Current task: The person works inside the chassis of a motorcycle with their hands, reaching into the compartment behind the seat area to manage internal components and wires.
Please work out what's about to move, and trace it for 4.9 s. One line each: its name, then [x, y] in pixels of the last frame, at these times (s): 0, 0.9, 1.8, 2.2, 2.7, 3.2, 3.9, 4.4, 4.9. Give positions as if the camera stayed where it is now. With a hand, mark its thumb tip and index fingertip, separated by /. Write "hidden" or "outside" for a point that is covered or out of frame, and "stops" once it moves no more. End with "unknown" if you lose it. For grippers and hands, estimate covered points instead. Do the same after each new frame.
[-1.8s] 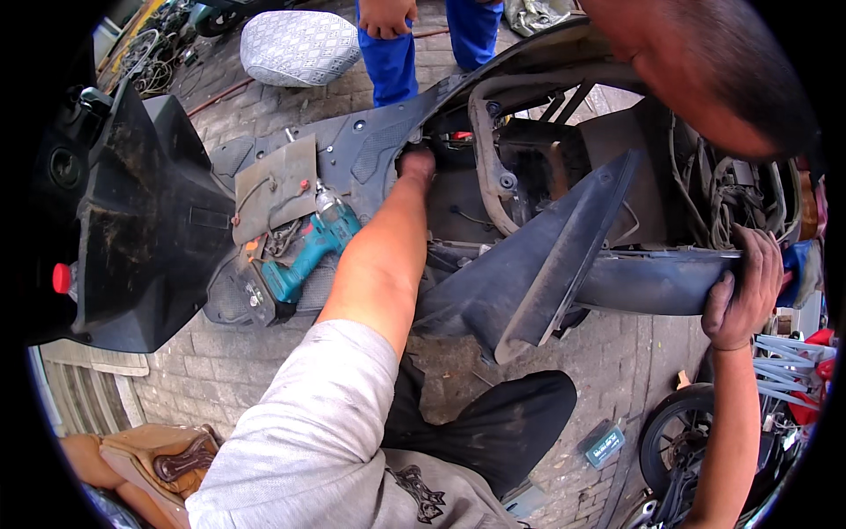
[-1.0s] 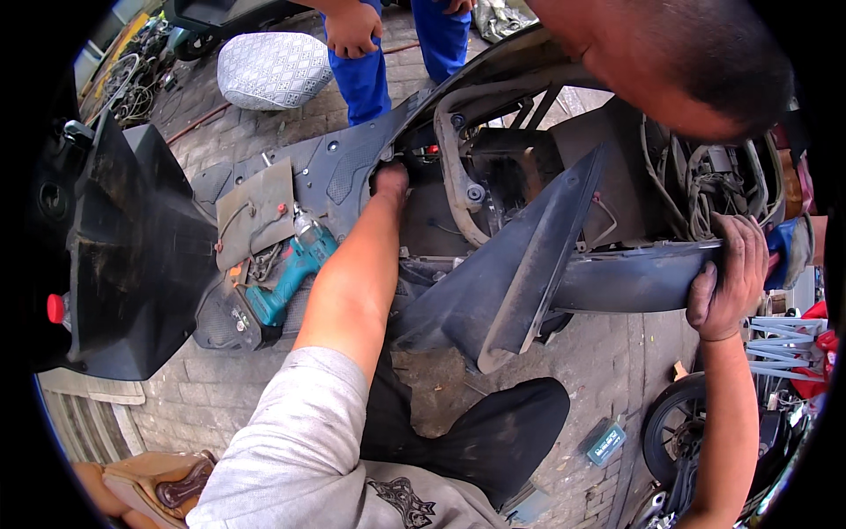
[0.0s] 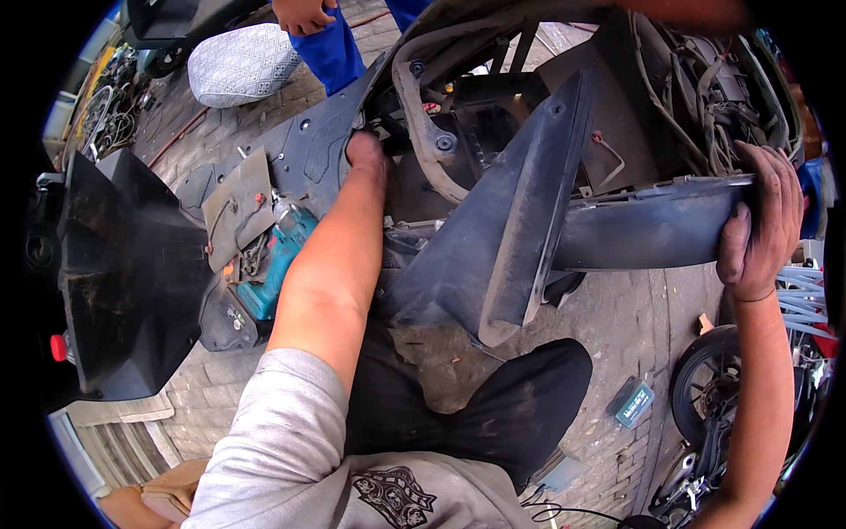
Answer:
left hand: [363, 127]/[368, 120] [379, 123]/[393, 127] [434, 173]/[431, 186] [435, 177]/[435, 184] [435, 176]/[433, 183] [369, 147]/[380, 157] [422, 168]/[421, 177] stops
right hand: [744, 209]/[748, 142] [739, 210]/[750, 142] [739, 205]/[748, 139] [741, 209]/[748, 142] [741, 210]/[749, 142] [738, 209]/[751, 149] [719, 204]/[739, 153] stops

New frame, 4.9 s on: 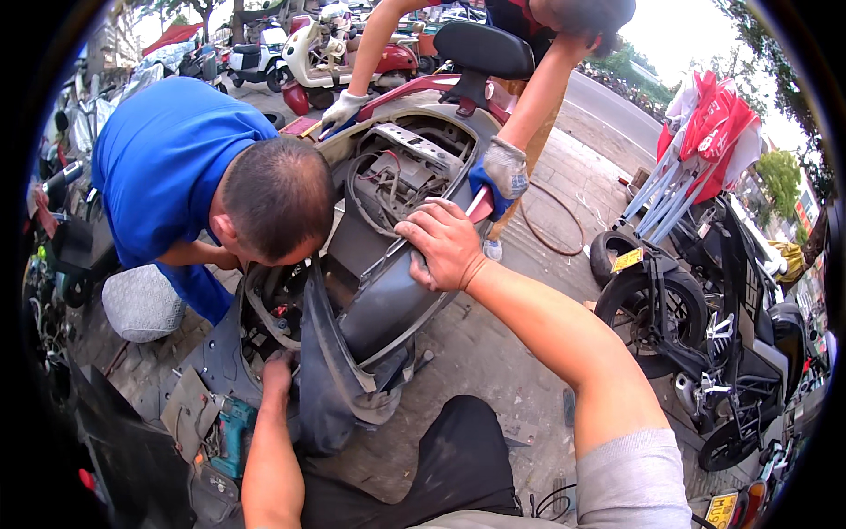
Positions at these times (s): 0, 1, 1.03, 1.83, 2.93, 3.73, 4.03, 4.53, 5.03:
dark metal battery tray: [288, 307] [313, 302] [315, 302] [322, 309] [326, 301] [329, 320] [340, 307] [326, 322] [316, 331]
right hand: [418, 261]/[402, 227] [423, 250]/[402, 218] [423, 250]/[402, 219] [426, 248]/[406, 218] [430, 241]/[414, 211] [394, 234]/[380, 210] [329, 260]/[331, 268] [289, 299]/[296, 309] [272, 330]/[277, 325]

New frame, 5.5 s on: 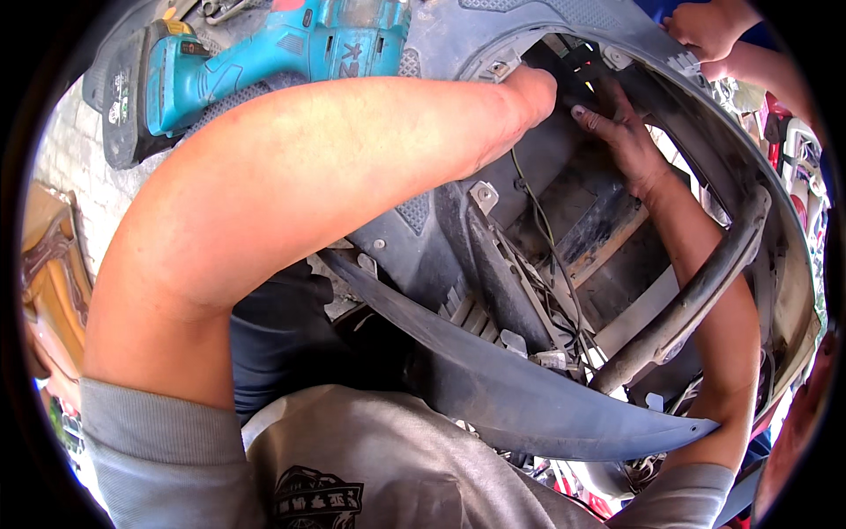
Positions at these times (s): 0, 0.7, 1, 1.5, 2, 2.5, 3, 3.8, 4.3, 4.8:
dark metal battery tray: [592, 227] [594, 232] [588, 229] [582, 240] [576, 231] [589, 187] [578, 183] [583, 215] [585, 219] [577, 195]
left hand: [536, 98]/[533, 95] [527, 97]/[528, 92] [519, 101]/[521, 93] [522, 84]/[516, 87] [520, 74]/[505, 86] [524, 71]/[513, 82] [505, 71]/[497, 82] [495, 78]/[477, 77] [486, 76]/[470, 76] [461, 79]/[450, 78]
right hand: [579, 111]/[593, 77] [597, 106]/[588, 71] [592, 111]/[588, 77] [593, 171]/[589, 138] [587, 176]/[585, 151] [662, 310]/[674, 283] [656, 326]/[676, 295] [577, 249]/[594, 206] [550, 270]/[618, 187] [559, 263]/[611, 192]

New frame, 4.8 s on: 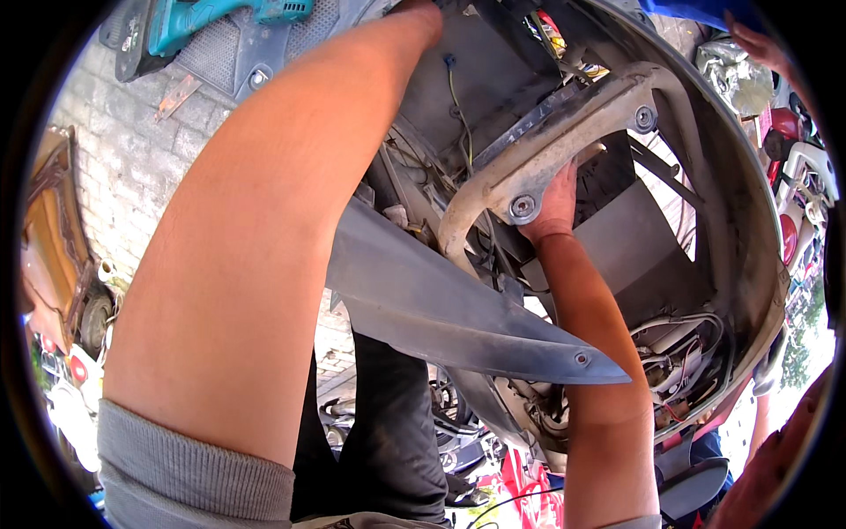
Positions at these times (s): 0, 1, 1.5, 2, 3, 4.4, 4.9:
dark metal battery tray: [522, 132] [525, 159] [522, 109] [532, 132] [526, 129] [526, 124] [521, 119]
left hand: [423, 24]/[415, 23] [446, 26]/[438, 25] [427, 28]/[421, 17] [440, 17]/[432, 18] [439, 16]/[432, 14] [448, 18]/[438, 18] [450, 19]/[436, 18]
right hand: [497, 195]/[554, 131] [519, 24]/[519, 9] [529, 148]/[577, 124] [531, 153]/[579, 139] stops

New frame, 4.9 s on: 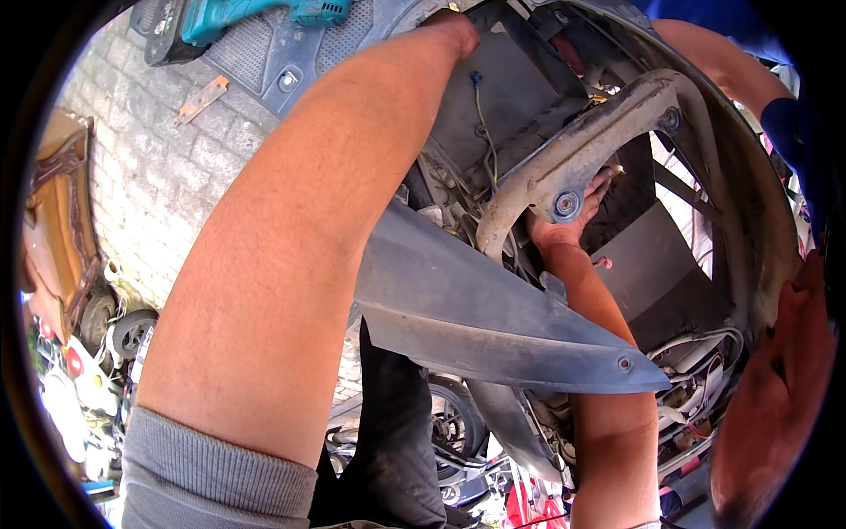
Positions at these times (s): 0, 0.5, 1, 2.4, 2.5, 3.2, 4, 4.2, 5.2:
dark metal battery tray: [539, 143] [549, 152] [543, 147] [538, 146] [538, 145] [543, 156] [555, 161] [539, 178] [535, 180]

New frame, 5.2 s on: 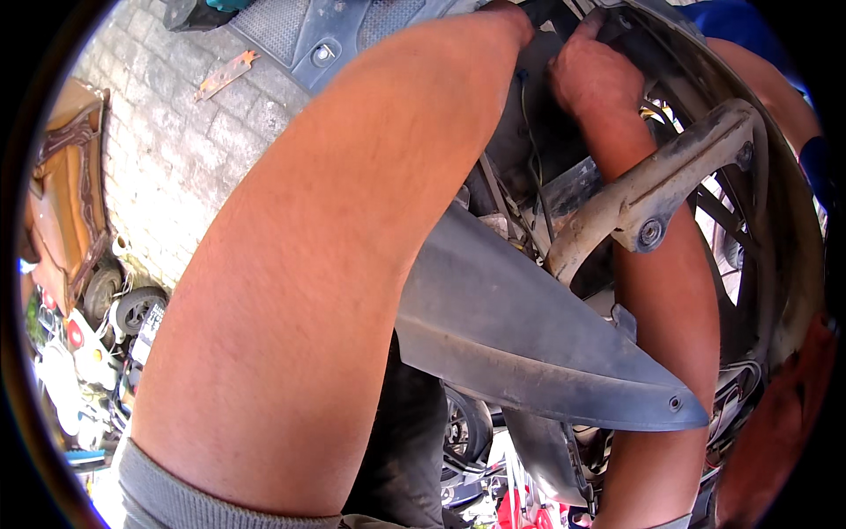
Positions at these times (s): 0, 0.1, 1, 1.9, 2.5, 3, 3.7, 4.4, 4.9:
dark metal battery tray: [571, 188] [572, 184] [565, 187] [623, 135] [536, 124] [625, 187] [606, 193] [603, 210] [603, 198]
left hand: [514, 35]/[503, 28] [512, 37]/[501, 30] [510, 39]/[500, 29] [499, 22]/[474, 19] [503, 31]/[485, 28] [533, 7]/[481, 17] [510, 45]/[495, 45] [493, 36]/[477, 37] [491, 35]/[474, 36]
right hand: [567, 66]/[610, 21] [568, 65]/[612, 22] [556, 58]/[593, 22] [538, 34]/[542, 16] [559, 36]/[573, 4] [450, 135]/[425, 104] [417, 134]/[408, 106] [392, 136]/[371, 93] [392, 137]/[377, 92]

